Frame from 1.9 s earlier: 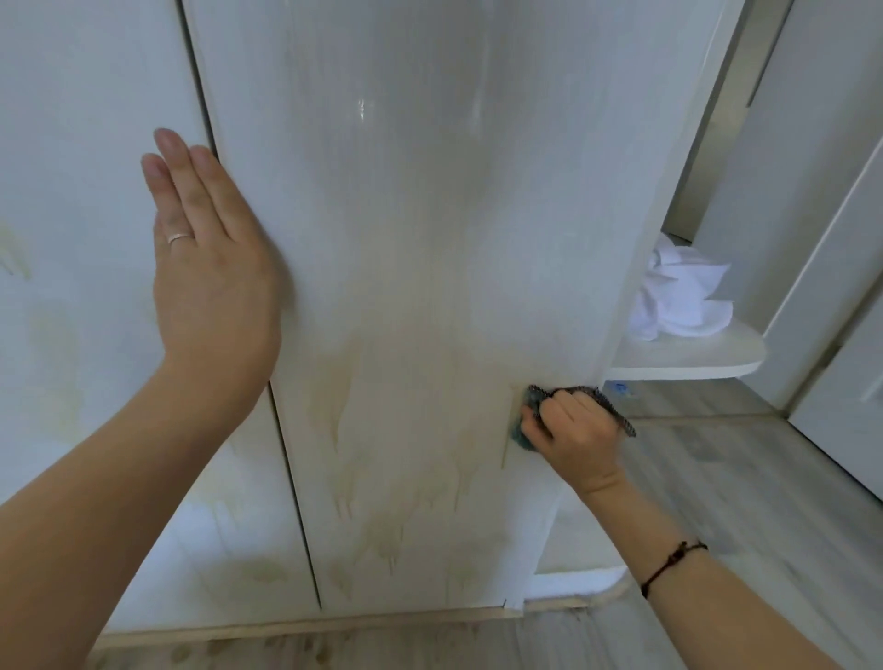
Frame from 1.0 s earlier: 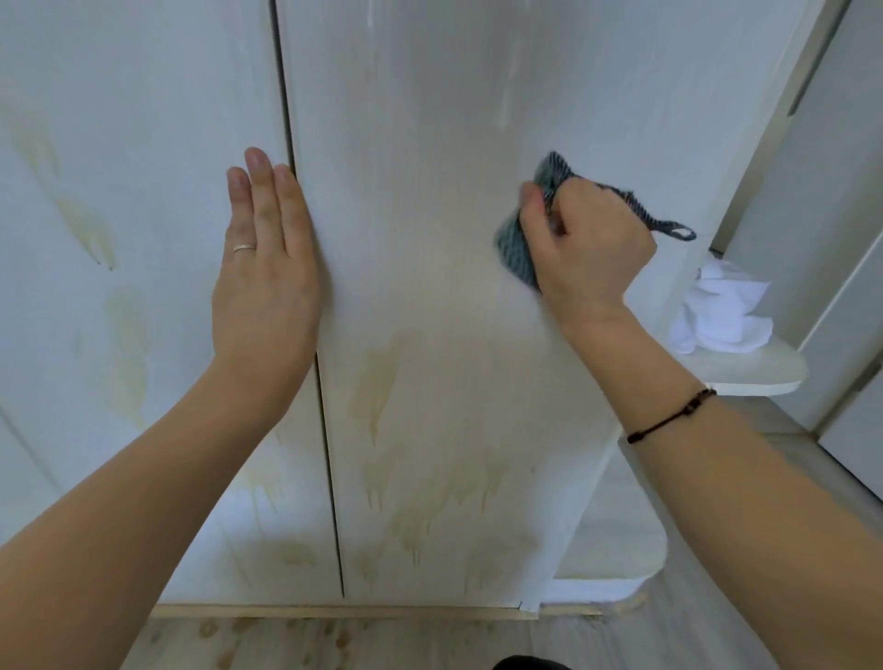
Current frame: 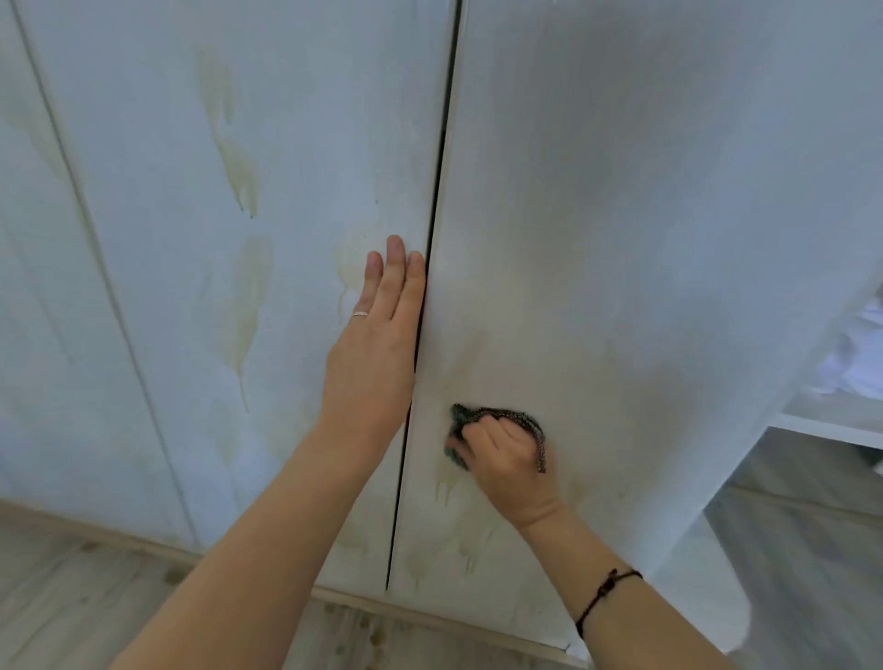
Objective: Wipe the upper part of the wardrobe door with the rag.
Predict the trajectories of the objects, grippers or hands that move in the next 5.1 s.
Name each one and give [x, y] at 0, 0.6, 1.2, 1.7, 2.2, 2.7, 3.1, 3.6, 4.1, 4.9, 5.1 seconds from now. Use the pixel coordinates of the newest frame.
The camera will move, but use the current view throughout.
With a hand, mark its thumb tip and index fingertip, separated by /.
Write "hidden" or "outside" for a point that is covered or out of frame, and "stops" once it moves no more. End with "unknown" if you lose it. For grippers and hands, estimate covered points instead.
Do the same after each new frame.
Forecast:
blue-gray cleaning rag with loop: [480, 423] [443, 397] [429, 392] [437, 456] [464, 421] [471, 359] [468, 368] [454, 396] [441, 506] [465, 401] [417, 471]
left hand: [374, 345]/[414, 254] [368, 347]/[419, 252] [357, 356]/[415, 258] [360, 357]/[416, 267] [386, 349]/[413, 265] [390, 353]/[407, 268] [388, 358]/[409, 272] [384, 351]/[413, 281] [386, 335]/[402, 286] [376, 367]/[404, 323] [369, 393]/[401, 350]
right hand: [457, 419]/[476, 438] [432, 393]/[437, 404] [411, 380]/[409, 395] [414, 451]/[413, 459] [437, 426]/[439, 434] [447, 368]/[443, 373] [457, 363]/[449, 373] [436, 385]/[434, 394] [413, 503]/[415, 508] [460, 401]/[462, 405] [403, 474]/[410, 482]

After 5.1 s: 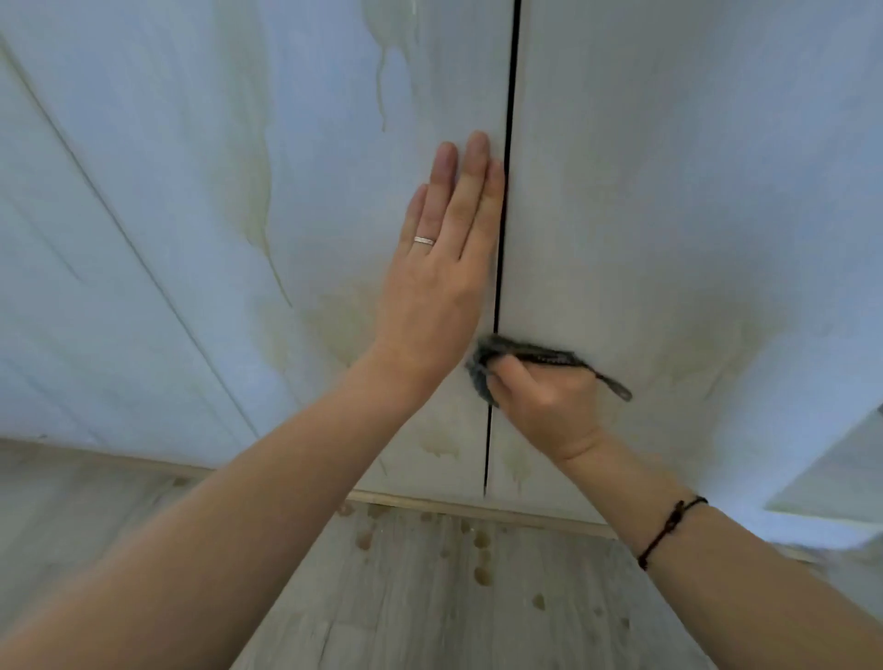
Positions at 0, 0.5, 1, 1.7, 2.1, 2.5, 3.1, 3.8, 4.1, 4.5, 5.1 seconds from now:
blue-gray cleaning rag with loop: [510, 356] [505, 370] [494, 434] [476, 423] [487, 479] [459, 423] [474, 445] [517, 494] [525, 387] [562, 482] [585, 462]
left hand: [445, 233]/[479, 167] [454, 279]/[481, 222] [418, 335]/[480, 255] [421, 347]/[481, 255] [420, 351]/[482, 253] [415, 345]/[480, 251] [433, 352]/[481, 257] [435, 358]/[478, 258] [434, 345]/[480, 254] [433, 339]/[480, 252] [449, 339]/[478, 253]
right hand: [494, 361]/[503, 370] [487, 374]/[496, 377] [492, 462]/[489, 440] [470, 446]/[472, 431] [492, 508]/[474, 479] [462, 449]/[447, 417] [478, 472]/[459, 449] [526, 527]/[505, 500] [513, 406]/[518, 389] [562, 493]/[557, 481] [587, 472]/[591, 471]

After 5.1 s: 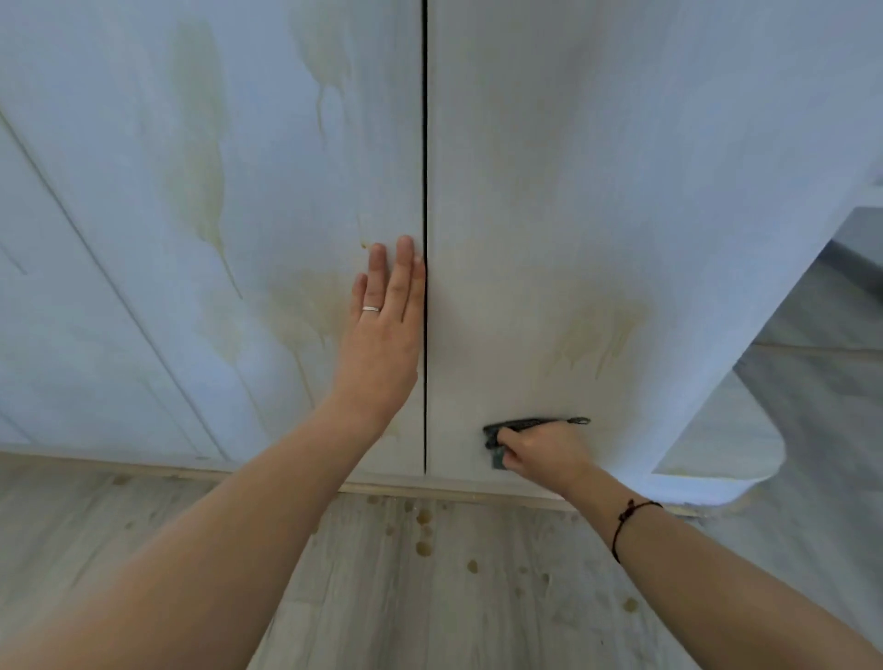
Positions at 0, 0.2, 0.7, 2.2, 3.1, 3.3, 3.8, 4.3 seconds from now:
blue-gray cleaning rag with loop: [509, 434] [575, 229] [570, 352] [669, 210] [463, 298] [543, 407] [620, 335] [558, 475]
left hand: [385, 325]/[408, 252] [389, 324]/[407, 255] [393, 330]/[407, 254] [397, 334]/[414, 259] [393, 344]/[405, 267] [404, 344]/[402, 267] [413, 361]/[407, 299] [412, 370]/[405, 315]
right hand: [510, 442]/[514, 441] [565, 247]/[566, 234] [558, 354]/[564, 364] [639, 199]/[656, 201] [436, 312]/[436, 310] [543, 415]/[527, 414] [599, 343]/[596, 340] [553, 486]/[550, 480]

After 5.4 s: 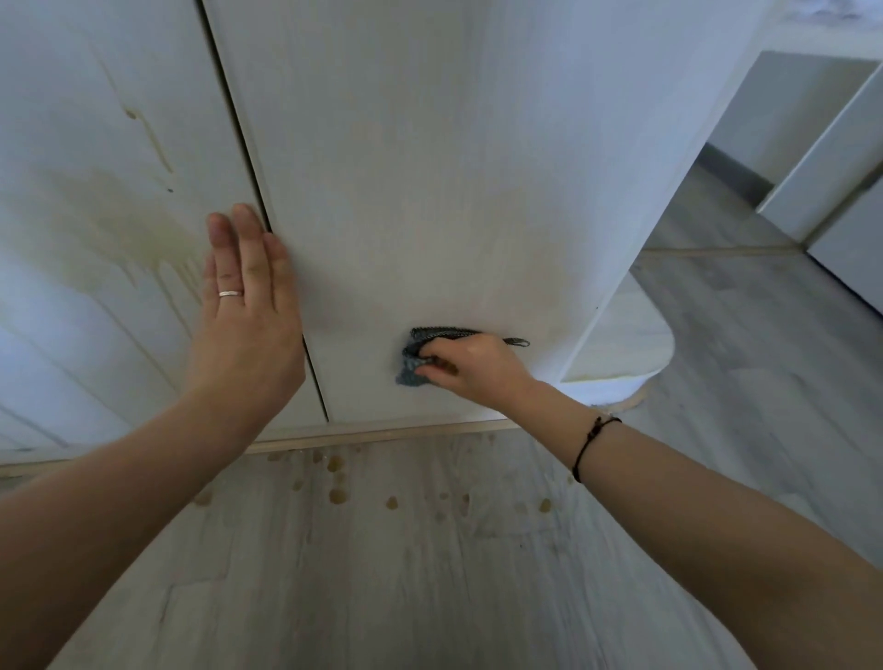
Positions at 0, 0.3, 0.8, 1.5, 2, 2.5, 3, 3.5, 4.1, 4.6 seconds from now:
blue-gray cleaning rag with loop: [429, 348] [524, 391] [550, 344] [653, 189] [532, 317] [468, 340] [459, 334] [392, 407] [377, 373] outside
left hand: [270, 310]/[243, 227] [270, 307]/[246, 228] [277, 305]/[240, 231] [266, 301]/[234, 235] [273, 298]/[236, 236] [276, 310]/[244, 239] [274, 318]/[252, 231] [275, 319]/[247, 233] [166, 317]/[256, 240] [95, 348]/[157, 299]
right hand: [423, 368]/[428, 359] [535, 399]/[529, 397] [546, 365]/[550, 356] [654, 207]/[653, 212] [544, 301]/[544, 309] [440, 346]/[448, 346] [446, 350]/[445, 346] [399, 425]/[385, 414] [376, 399]/[370, 378] [220, 108]/[254, 38]

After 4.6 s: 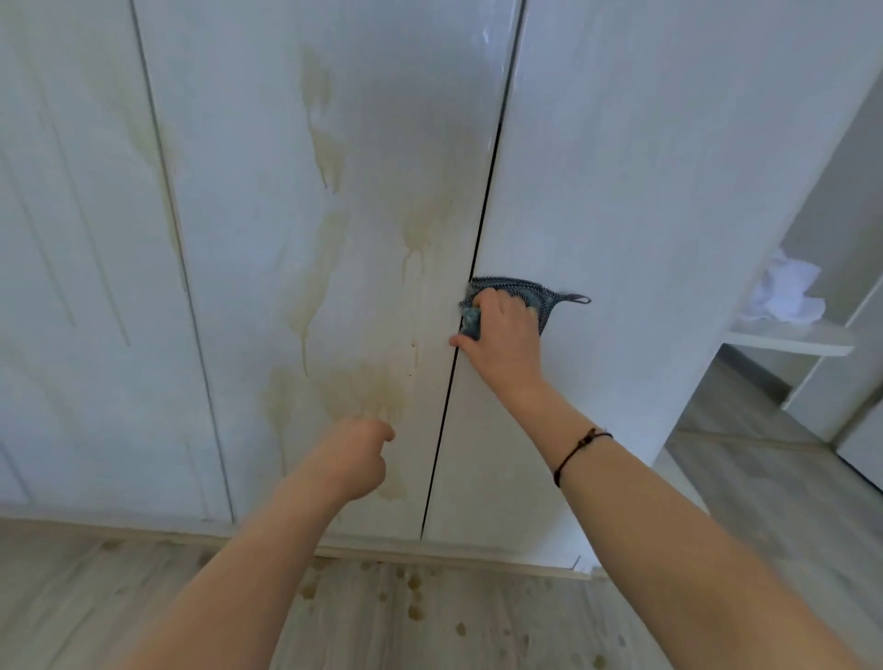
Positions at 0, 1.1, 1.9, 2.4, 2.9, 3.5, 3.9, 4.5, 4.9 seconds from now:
blue-gray cleaning rag with loop: [508, 298] [398, 409] [327, 390] [417, 342] [422, 331] [384, 445] [437, 307] [406, 403] [422, 372]
left hand: [369, 451]/[391, 427] [390, 376]/[390, 383] [317, 361]/[312, 359] [406, 335]/[390, 333] [390, 354]/[364, 358] [352, 355]/[344, 361] [315, 360]/[341, 329] [332, 366]/[355, 313] [334, 369]/[356, 316]
right hand: [452, 343]/[477, 320] [422, 376]/[429, 375] [327, 368]/[346, 367] [437, 323]/[436, 310] [417, 333]/[431, 319] [399, 436]/[384, 416] [446, 327]/[441, 303] [407, 394]/[402, 398] [426, 371]/[420, 378]

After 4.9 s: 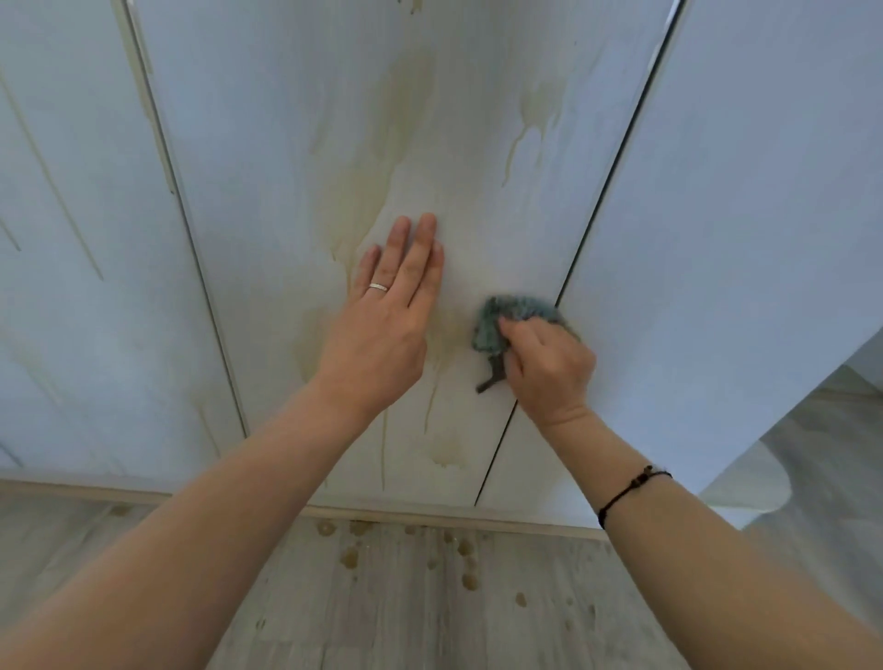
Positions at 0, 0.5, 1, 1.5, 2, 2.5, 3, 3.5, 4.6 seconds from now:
blue-gray cleaning rag with loop: [510, 322] [517, 308] [437, 381] [408, 408] [394, 372] [405, 370] [369, 341] [355, 246] [257, 139]
left hand: [398, 316]/[430, 240] [395, 308]/[429, 237] [289, 315]/[313, 244] [222, 316]/[219, 227] [227, 315]/[215, 228] [233, 319]/[218, 226] [198, 324]/[220, 226] [154, 309]/[178, 233] [166, 349]/[199, 260]
right hand: [518, 321]/[506, 329] [503, 333]/[503, 314] [435, 379]/[430, 381] [411, 410]/[402, 410] [397, 373]/[384, 377] [414, 368]/[395, 365] [380, 345]/[359, 335] [368, 265]/[344, 247] [268, 146]/[269, 155]

